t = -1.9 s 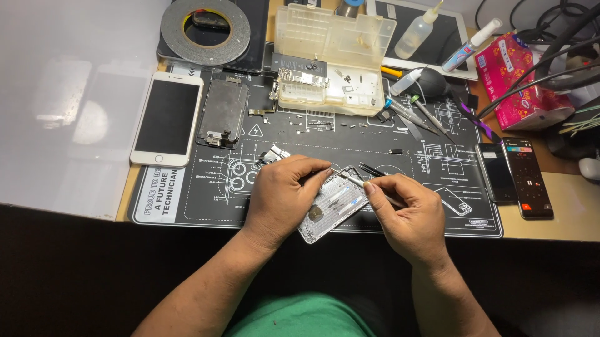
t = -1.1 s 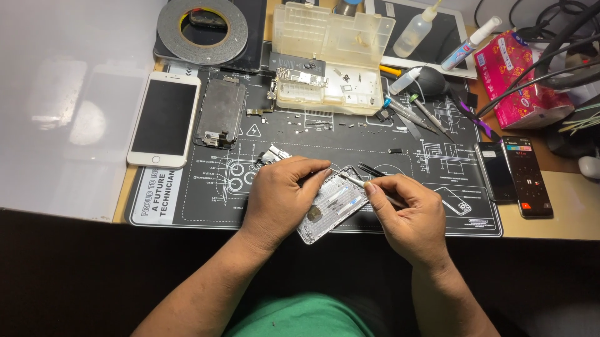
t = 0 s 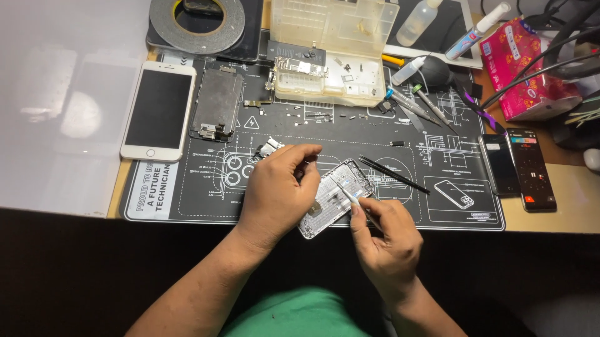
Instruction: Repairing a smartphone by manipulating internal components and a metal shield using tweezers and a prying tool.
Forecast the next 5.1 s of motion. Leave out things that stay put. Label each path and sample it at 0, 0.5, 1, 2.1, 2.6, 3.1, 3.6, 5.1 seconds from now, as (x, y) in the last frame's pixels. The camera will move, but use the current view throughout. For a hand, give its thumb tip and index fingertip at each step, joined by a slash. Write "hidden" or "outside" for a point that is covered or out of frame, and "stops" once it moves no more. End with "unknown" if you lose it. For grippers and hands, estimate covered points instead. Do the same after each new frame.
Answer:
thin silver prying tool: (354, 201) (349, 204) (349, 204) (342, 201) (343, 200) (340, 198) (340, 198) (420, 188)
left hand: (310, 166)/(320, 150) (314, 184)/(325, 147) (315, 186)/(326, 152) (316, 186)/(324, 156) (315, 185)/(324, 160) (314, 186)/(325, 163) (313, 183)/(325, 166) (327, 224)/(310, 150)
right hand: (356, 209)/(360, 203) (350, 210)/(354, 206) (348, 209)/(353, 205) (348, 211)/(351, 203) (348, 210)/(349, 200) (349, 205)/(348, 205) (345, 205)/(345, 201) (414, 192)/(421, 182)

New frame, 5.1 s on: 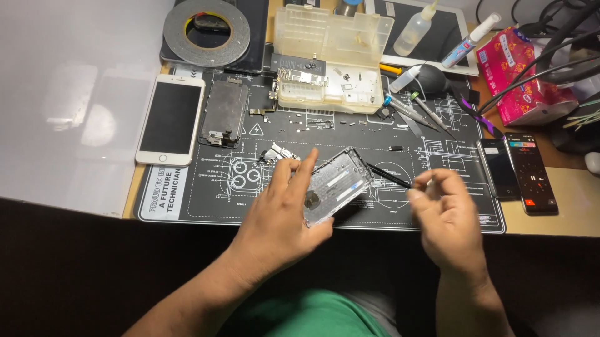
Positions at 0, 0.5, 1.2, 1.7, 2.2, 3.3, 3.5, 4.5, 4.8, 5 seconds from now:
silver phone back housing: (334, 186) (349, 208) (342, 203) (333, 202) (331, 203) (331, 203) (331, 203) (328, 201) (322, 200) (328, 201)
thin silver prying tool: (418, 188) (398, 177) (324, 169) (308, 137) (309, 152) (359, 206) (358, 210) (337, 202) (325, 199) (353, 198)
left hand: (329, 223)/(313, 152) (347, 228)/(314, 164) (321, 217)/(325, 223) (318, 217)/(320, 219) (303, 222)/(309, 211) (314, 178)/(326, 177) (319, 186)/(332, 181) (297, 190)/(305, 160) (287, 173)/(309, 148) (287, 173)/(308, 148)
right hand: (413, 193)/(419, 183) (373, 182)/(383, 168) (312, 181)/(321, 180) (317, 136)/(313, 130) (315, 140)/(322, 136) (337, 185)/(333, 184) (339, 187)/(333, 188) (338, 192)/(342, 185) (330, 190)/(334, 187) (355, 191)/(354, 180)

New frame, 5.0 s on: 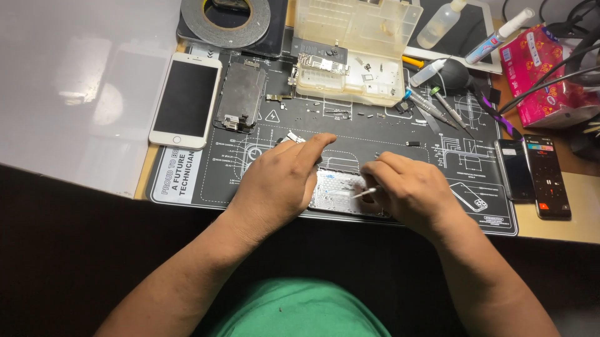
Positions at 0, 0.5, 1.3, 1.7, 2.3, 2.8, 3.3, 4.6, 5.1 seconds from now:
silver phone back housing: (345, 194) (351, 194) (356, 182) (345, 184) (347, 183) (347, 184) (354, 183) (341, 193) (340, 192)
thin silver prying tool: (368, 192) (373, 198) (368, 184) (346, 183) (357, 185) (359, 193) (365, 196) (337, 131) (365, 166)
left hand: (306, 163)/(329, 138) (325, 162)/(352, 137) (328, 159)/(344, 134) (322, 162)/(340, 134) (325, 154)/(340, 135) (325, 155)/(341, 138) (327, 155)/(343, 140) (307, 185)/(308, 178) (304, 183)/(309, 173)
right hand: (370, 185)/(371, 174) (374, 191)/(372, 176) (367, 180)/(367, 167) (350, 175)/(357, 170) (361, 178)/(361, 171) (360, 185)/(352, 172) (367, 186)/(358, 175) (344, 133)/(338, 128) (360, 170)/(354, 164)

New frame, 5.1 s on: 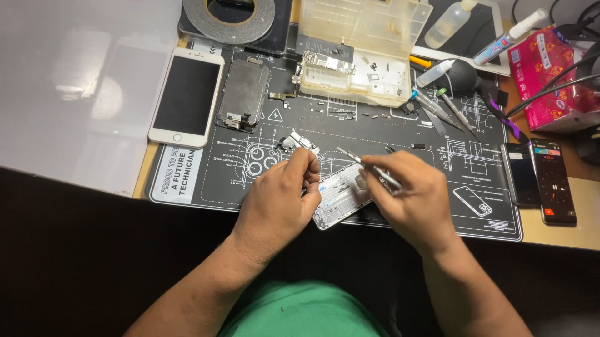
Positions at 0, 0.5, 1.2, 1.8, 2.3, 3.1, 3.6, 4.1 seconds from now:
thin silver prying tool: (371, 168) (349, 198) (347, 194) (347, 194) (345, 195) (338, 199) stops
right hand: (366, 171)/(360, 165) (356, 203)/(352, 196) (358, 198)/(349, 192) (359, 199)/(351, 193) (354, 203)/(348, 196) (344, 214)/(346, 205) (350, 209)/(349, 213) (345, 210)/(350, 209)

